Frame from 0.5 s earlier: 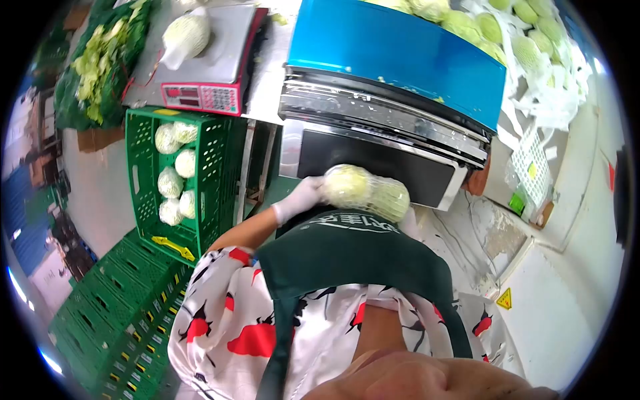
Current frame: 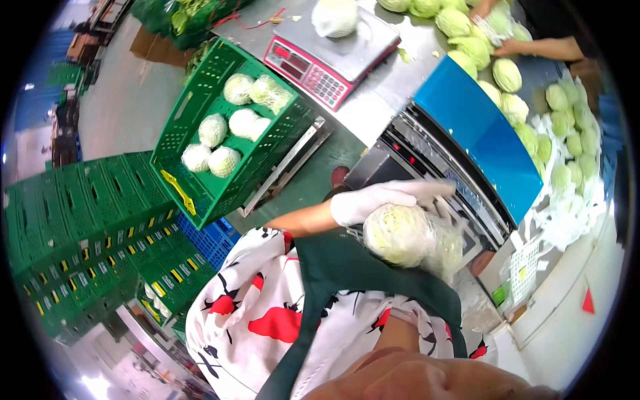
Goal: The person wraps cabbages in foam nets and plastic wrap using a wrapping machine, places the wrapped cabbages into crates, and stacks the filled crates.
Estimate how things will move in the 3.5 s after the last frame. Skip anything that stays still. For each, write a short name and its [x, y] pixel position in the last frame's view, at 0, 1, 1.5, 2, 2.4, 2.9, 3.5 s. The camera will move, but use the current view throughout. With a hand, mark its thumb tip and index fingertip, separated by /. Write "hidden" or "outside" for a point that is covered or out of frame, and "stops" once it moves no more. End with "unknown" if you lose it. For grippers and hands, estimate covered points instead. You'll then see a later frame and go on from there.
plastic-wrapped pair of cabbages: [410, 238] [224, 160] [224, 151] stops
cabbage in white foam net: [335, 17] [335, 17] [335, 17] [460, 68] [497, 147] stops
clear plastic wrap sheet: hidden hidden hidden hidden [470, 183] [467, 184] [503, 150]
left hand: [413, 205]/[450, 195] [235, 145]/[211, 146] [283, 19]/[280, 18] [460, 79]/[446, 50] [497, 144]/[488, 113] [427, 148]/[440, 141] [484, 161]/[501, 119]
right hand: [467, 218]/[438, 202] [314, 126]/[311, 130] [367, 3]/[374, 10] [479, 65]/[476, 57] [517, 164]/[521, 161] [492, 217]/[492, 211] [496, 168]/[520, 141]

